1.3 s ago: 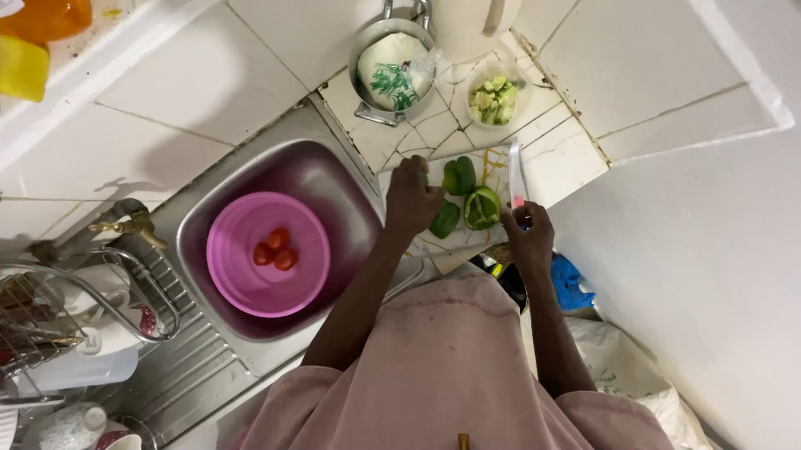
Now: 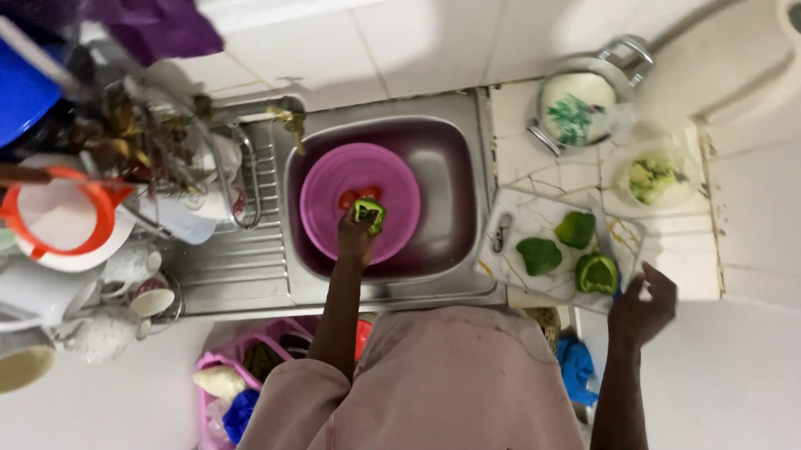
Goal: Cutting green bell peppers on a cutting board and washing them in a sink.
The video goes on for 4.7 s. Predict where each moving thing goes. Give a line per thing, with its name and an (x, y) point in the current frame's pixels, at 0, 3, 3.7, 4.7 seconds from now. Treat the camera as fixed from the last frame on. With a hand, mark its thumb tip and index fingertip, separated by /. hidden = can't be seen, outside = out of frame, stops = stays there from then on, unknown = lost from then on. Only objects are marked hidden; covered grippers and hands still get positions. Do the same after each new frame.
green bell pepper half: (368, 215) (322, 191) (295, 162) (295, 162)
green bell pepper half: (538, 255) (487, 218) (367, 179) (365, 166)
green bell pepper half: (597, 273) (597, 273) (591, 266) (369, 224)
left hand: (378, 216)/(368, 199) (359, 200)/(353, 192) (366, 179)/(355, 169) (367, 220)/(360, 214)
right hand: (644, 278)/(644, 266) (484, 234)/(497, 210) (538, 264)/(568, 253) (546, 217)/(570, 199)

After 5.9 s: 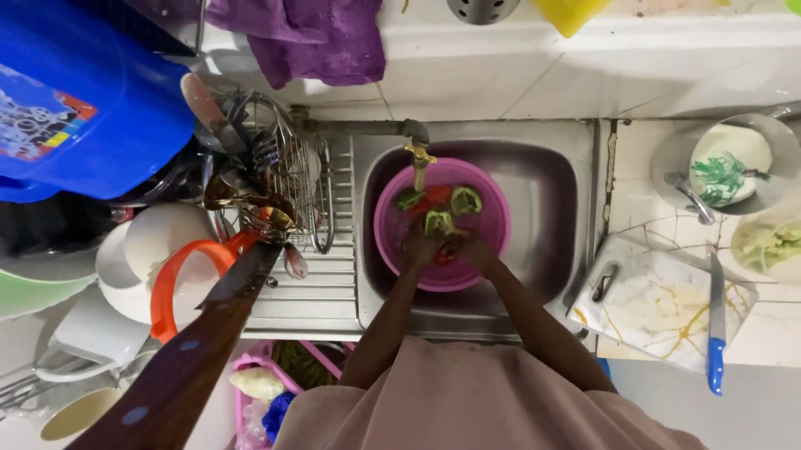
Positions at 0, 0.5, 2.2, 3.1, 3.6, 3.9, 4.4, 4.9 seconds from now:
green bell pepper half: (409, 199) (409, 199) (409, 199) (409, 199) (414, 201) (413, 192) (428, 187) (434, 197)
green bell pepper half: (466, 200) (466, 200) (418, 216) (431, 211) (434, 194) (430, 200) (423, 210) hidden
green bell pepper half: (437, 224) (418, 225) (424, 270) stops
brass tap handle: (421, 153) (421, 153) (421, 153) (421, 153) (421, 153) (421, 153) (416, 131) (420, 131)
left hand: (440, 226)/(425, 207) (421, 214)/(408, 204) (411, 213)/(402, 200) (437, 215)/(428, 193) (419, 208)/(419, 181) (411, 190)/(413, 176) (426, 177)/(419, 154) (439, 198)/(419, 173)
right hand: (452, 228)/(445, 226) (449, 222)/(449, 213) (464, 206)/(457, 204) (436, 207)/(431, 191) (464, 191)/(466, 188) (443, 167)/(436, 154) (417, 156)/(411, 160) (448, 190)/(446, 202)

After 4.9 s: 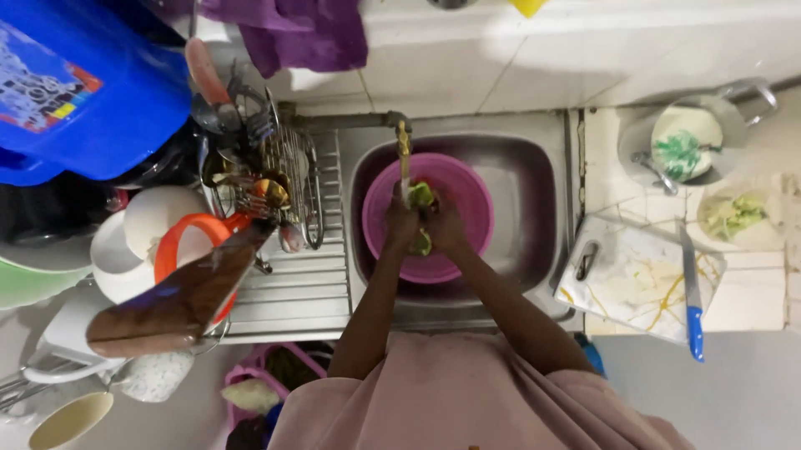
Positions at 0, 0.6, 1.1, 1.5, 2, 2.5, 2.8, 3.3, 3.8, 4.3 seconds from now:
green bell pepper half: (419, 195) (401, 203) (410, 200) (404, 211) (375, 220) (391, 243) (395, 233) (408, 239) (411, 231) (386, 207)
green bell pepper half: hidden hidden (416, 218) (412, 224) (394, 225) (400, 205) (396, 199) (405, 204) (399, 198) (380, 198)
left hand: (423, 204)/(404, 181) (396, 206)/(395, 192) (409, 199)/(400, 184) (397, 205)/(391, 201) (378, 212)/(375, 209) (387, 213)/(379, 204) (391, 199)/(399, 199) (400, 195)/(397, 199) (414, 202)/(405, 203) (376, 187)/(383, 176)
right hand: (431, 193)/(431, 204) (403, 210)/(410, 191) (430, 192)/(423, 188) (423, 184)/(410, 183) (407, 218)/(408, 225) (413, 219)/(407, 199) (421, 222)/(414, 221) (411, 215)/(403, 194) (410, 204)/(413, 192) (415, 211)/(409, 201)

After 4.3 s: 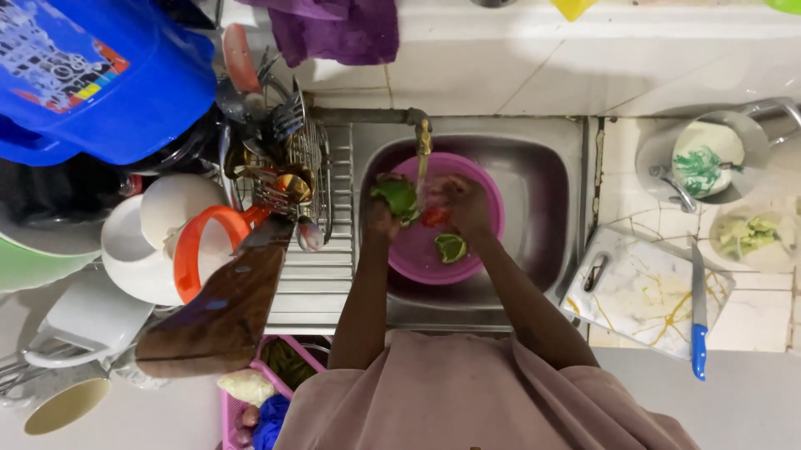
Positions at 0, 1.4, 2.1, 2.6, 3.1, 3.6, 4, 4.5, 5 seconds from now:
green bell pepper half: (398, 202) (407, 214) (385, 222) (382, 214) (397, 195) (388, 221) (391, 233) (386, 223) (424, 230)
green bell pepper half: (393, 194) (402, 195) (387, 212) (386, 209) (398, 190) (391, 216) (393, 228) (388, 219) (431, 229)
green bell pepper half: (451, 247) (420, 194) (416, 198) (429, 200) (492, 199) (517, 229) (437, 213) (465, 167) (510, 233)
green bell pepper half: (403, 211) (406, 221) (382, 234) (373, 217) hidden hidden hidden hidden (417, 233)
left hand: (390, 182)/(397, 172) (410, 198)/(400, 186) (383, 216)/(375, 201) (385, 217)/(370, 196) (402, 196)/(407, 194) (388, 215)/(386, 209) (396, 230)/(388, 221) (389, 224)/(382, 212) (432, 238)/(423, 211)
right hand: (429, 210)/(424, 199) (443, 193)/(440, 194) (422, 212)/(424, 197) (425, 189)/(428, 179) (481, 187)/(473, 170) (479, 156)/(446, 143) (446, 159)/(440, 137) (456, 184)/(453, 153) (439, 226)/(450, 210)

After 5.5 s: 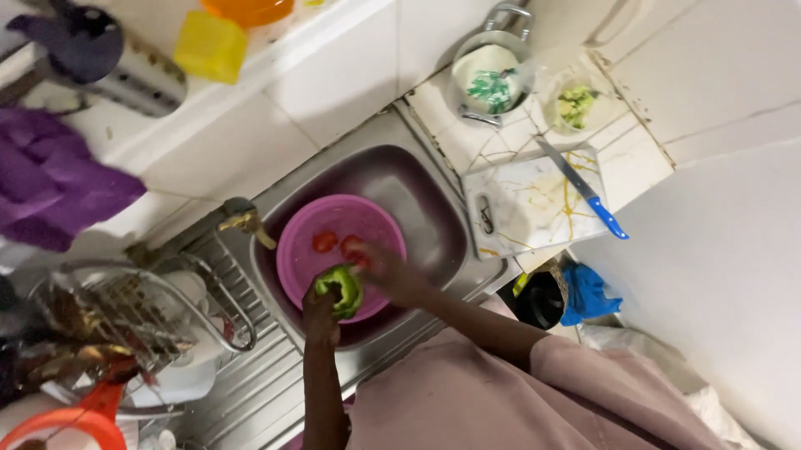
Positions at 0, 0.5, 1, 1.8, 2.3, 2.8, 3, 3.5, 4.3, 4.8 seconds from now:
blue-handled knife: (583, 189) (596, 208) (619, 197) (613, 198) (575, 188) (415, 282) (399, 270) (388, 280) (410, 252) (437, 239)
white marbled cutting board: (534, 202) (534, 202) (524, 210) (512, 218) (488, 238) (358, 286) (355, 293) (357, 282) (358, 279) (357, 270)
green bell pepper half: (337, 292) (376, 276) (444, 267) (429, 302) (413, 305) (345, 387) (345, 394) (342, 378) (336, 376) (333, 361)
green bell pepper half: (340, 289) (380, 272) (447, 264) (434, 299) (418, 304) (350, 383) (349, 390) (346, 374) (341, 372) (338, 357)
green bell pepper half: (347, 286) (387, 268) (453, 261) (442, 294) (432, 301) (364, 367) (365, 370) (363, 357) (361, 356) (359, 343)
green bell pepper half: (329, 294) (370, 280) (438, 272) (421, 311) (400, 315) (331, 409) (328, 417) (324, 402) (315, 395) (311, 380)
left hand: (338, 282)/(324, 269) (377, 265)/(365, 252) (445, 255)/(438, 244) (421, 301)/(435, 272) (444, 268)/(460, 247) (344, 332)/(357, 309) (337, 333)/(350, 312) (332, 341)/(346, 325) (323, 330)/(339, 325) (334, 324)/(349, 327)
right hand: (374, 263)/(367, 238) (599, 227)/(604, 209) (593, 213)/(601, 214) (578, 212)/(579, 206) (544, 209)/(544, 201) (430, 272)/(432, 292) (426, 266)/(434, 288) (424, 285)/(418, 285) (434, 269)/(438, 271) (449, 260)/(450, 259)

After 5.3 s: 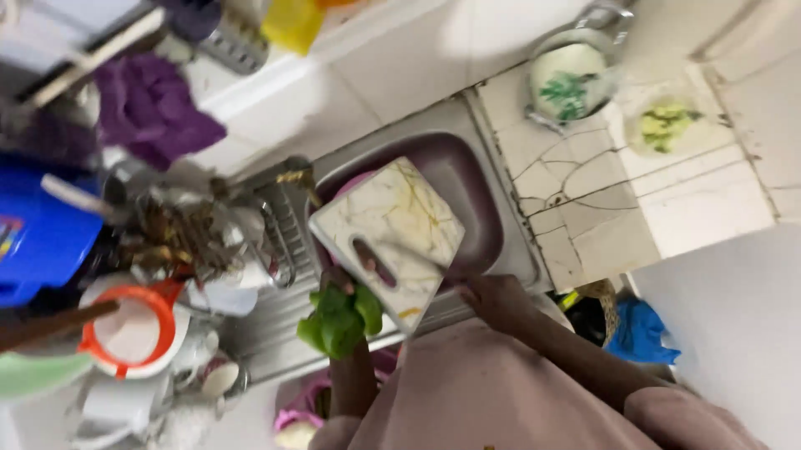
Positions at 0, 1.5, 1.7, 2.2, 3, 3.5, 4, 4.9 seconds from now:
blue-handled knife: (432, 265) (726, 253) (694, 240) (618, 220) (533, 196) (462, 178) (429, 210) (399, 226)
white marbled cutting board: (388, 241) (597, 220) stops
green bell pepper half: (339, 320) (479, 239) (469, 244) (377, 239) (492, 245) (415, 279) (360, 288) (361, 282)
green bell pepper half: (344, 319) (484, 235) (473, 239) (379, 232) (497, 235) (421, 272) (365, 282) (365, 276)
green bell pepper half: (365, 310) (491, 229) (481, 234) (381, 224) (512, 227) (454, 230) (418, 227) (397, 225)
green bell pepper half: (317, 329) (471, 252) (461, 258) (380, 253) (492, 258) (417, 297) (364, 303) (362, 298)
left hand: (357, 298)/(370, 309) (480, 224)/(473, 216) (466, 230)/(464, 225) (375, 228)/(365, 230) (506, 235)/(497, 218) (426, 293)/(410, 261) (374, 294)/(355, 269) (374, 292)/(355, 262)
right hand: (463, 280)/(473, 285) (669, 257)/(685, 279) (660, 258)/(670, 271) (590, 246)/(600, 248) (510, 234)/(529, 210) (449, 230)/(450, 194) (421, 232)/(423, 210) (396, 232)/(410, 208)

